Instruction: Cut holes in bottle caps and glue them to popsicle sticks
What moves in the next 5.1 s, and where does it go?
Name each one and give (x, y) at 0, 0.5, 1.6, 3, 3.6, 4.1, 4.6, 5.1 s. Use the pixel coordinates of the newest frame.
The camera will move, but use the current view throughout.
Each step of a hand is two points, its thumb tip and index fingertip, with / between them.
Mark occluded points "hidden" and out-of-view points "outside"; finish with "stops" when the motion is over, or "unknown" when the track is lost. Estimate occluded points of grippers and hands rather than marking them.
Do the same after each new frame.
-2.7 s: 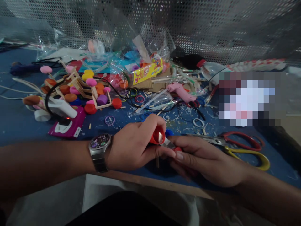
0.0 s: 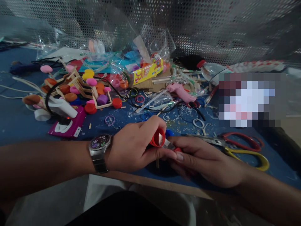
red bottle cap: (158, 138) (158, 130) (157, 136) (156, 137) (158, 136) (154, 142) (154, 140) (155, 135)
left hand: (180, 154)/(163, 136) (181, 153)/(165, 116) (183, 160)/(164, 125) (182, 152)/(161, 135) (184, 157)/(163, 132) (188, 164)/(159, 140) (187, 157)/(160, 138) (180, 155)/(161, 129)
right hand: (169, 154)/(170, 165) (172, 147)/(174, 160) (172, 153)/(176, 165) (171, 152)/(171, 163) (170, 150)/(173, 162) (167, 158)/(171, 169) (168, 155)/(171, 168) (171, 150)/(174, 162)

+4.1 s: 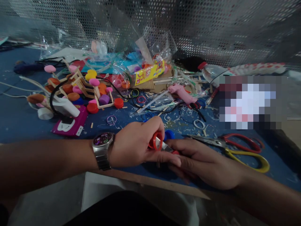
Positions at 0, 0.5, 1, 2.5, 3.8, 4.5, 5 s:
red bottle cap: (156, 141) (156, 139) (158, 135) (158, 136) (154, 122) (156, 133) (154, 133)
red utility knife: (176, 154) (178, 152) (180, 150) (180, 153) (224, 137) (197, 139) (184, 136)
left hand: (189, 163)/(160, 140) (188, 157)/(161, 138) (181, 155)/(163, 129) (184, 158)/(167, 138) (164, 132)/(161, 126) (157, 139)/(161, 132) (156, 139)/(157, 131)
right hand: (168, 157)/(172, 168) (169, 154)/(172, 167) (172, 149)/(175, 162) (171, 155)/(173, 167) (202, 145)/(212, 162) (177, 118)/(171, 112) (172, 140)/(169, 133)

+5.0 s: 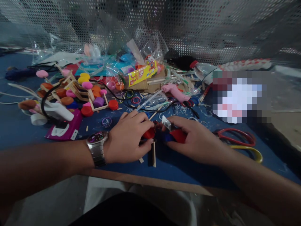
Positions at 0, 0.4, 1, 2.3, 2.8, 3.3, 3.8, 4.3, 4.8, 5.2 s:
blue bottle cap: (166, 136) (165, 134) (162, 143) (156, 125) (154, 129) (146, 130) (148, 132) (148, 124) (153, 126) (155, 127)
red utility knife: (178, 134) (181, 132) (179, 137) (181, 158) (179, 161) (179, 159) (178, 158) (179, 156) (180, 158) (180, 159)
left hand: (151, 139)/(152, 131) (153, 140)/(155, 129) (174, 160)/(164, 136) (158, 132)/(161, 121) (152, 137)/(168, 124) (156, 134)/(158, 131) (146, 128)/(157, 137) (162, 129)/(160, 123) (167, 134)/(166, 121) (165, 135)/(165, 124)
right hand: (167, 139)/(164, 133) (167, 134)/(168, 133) (161, 137)/(165, 135) (165, 149)/(166, 154) (161, 153)/(165, 157) (162, 147)/(166, 155) (162, 147)/(164, 153) (166, 138)/(166, 151) (165, 143)/(162, 152) (167, 146)/(165, 153)

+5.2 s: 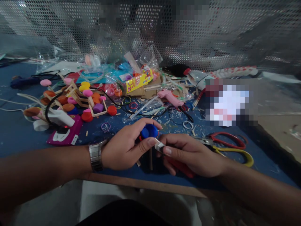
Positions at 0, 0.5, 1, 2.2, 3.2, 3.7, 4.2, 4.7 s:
blue bottle cap: (150, 132) (151, 133) (150, 131) (150, 139) (151, 142) (151, 145) (148, 132) (149, 135)
red utility knife: (174, 161) (174, 161) (174, 160) (172, 165) (172, 163) (172, 163) (169, 153) (168, 152)
left hand: (160, 139)/(160, 128) (154, 129)/(158, 136) (155, 130)/(158, 133) (170, 160)/(158, 136) (170, 159)/(158, 141) (170, 156)/(157, 144) (161, 141)/(157, 126) (166, 147)/(153, 132)
right hand: (161, 149)/(161, 156) (161, 147)/(157, 159) (159, 146)/(157, 158) (156, 152)/(167, 167) (156, 150)/(164, 165) (156, 150)/(165, 164) (159, 152)/(164, 161) (156, 156)/(165, 164)

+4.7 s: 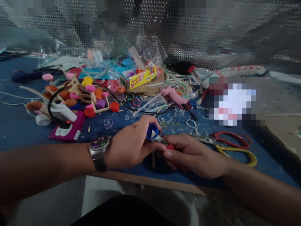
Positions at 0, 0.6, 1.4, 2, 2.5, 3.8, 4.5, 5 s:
blue bottle cap: (152, 132) (152, 134) (151, 135) (150, 132) (153, 124) (152, 132) (152, 136) (150, 138)
left hand: (169, 144)/(157, 129) (172, 145)/(157, 133) (172, 147)/(156, 133) (171, 147)/(157, 123) (164, 134)/(159, 117) (172, 148)/(158, 129) (173, 149)/(158, 133) (173, 151)/(157, 135)
right hand: (160, 152)/(168, 161) (160, 151)/(166, 161) (160, 151)/(164, 161) (162, 148)/(167, 158) (165, 142)/(166, 152) (163, 151)/(167, 161) (162, 150)/(165, 160) (162, 151)/(167, 162)

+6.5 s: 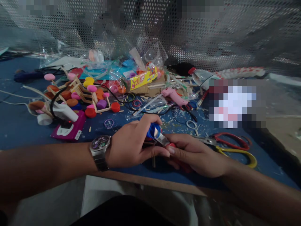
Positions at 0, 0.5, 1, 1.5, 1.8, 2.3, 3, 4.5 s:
blue bottle cap: (154, 131) (152, 137) (153, 129) (154, 130) (154, 134) (152, 135) (153, 130) (150, 142)
left hand: (177, 156)/(161, 124) (175, 150)/(158, 135) (171, 145)/(158, 122) (174, 150)/(160, 124) (174, 146)/(159, 132) (171, 147)/(159, 132) (173, 149)/(158, 123) (178, 161)/(153, 137)
right hand: (164, 147)/(168, 158) (162, 151)/(164, 160) (165, 145)/(168, 156) (164, 146)/(168, 156) (162, 150)/(166, 159) (163, 149)/(168, 159) (162, 147)/(169, 157) (160, 158)/(169, 166)

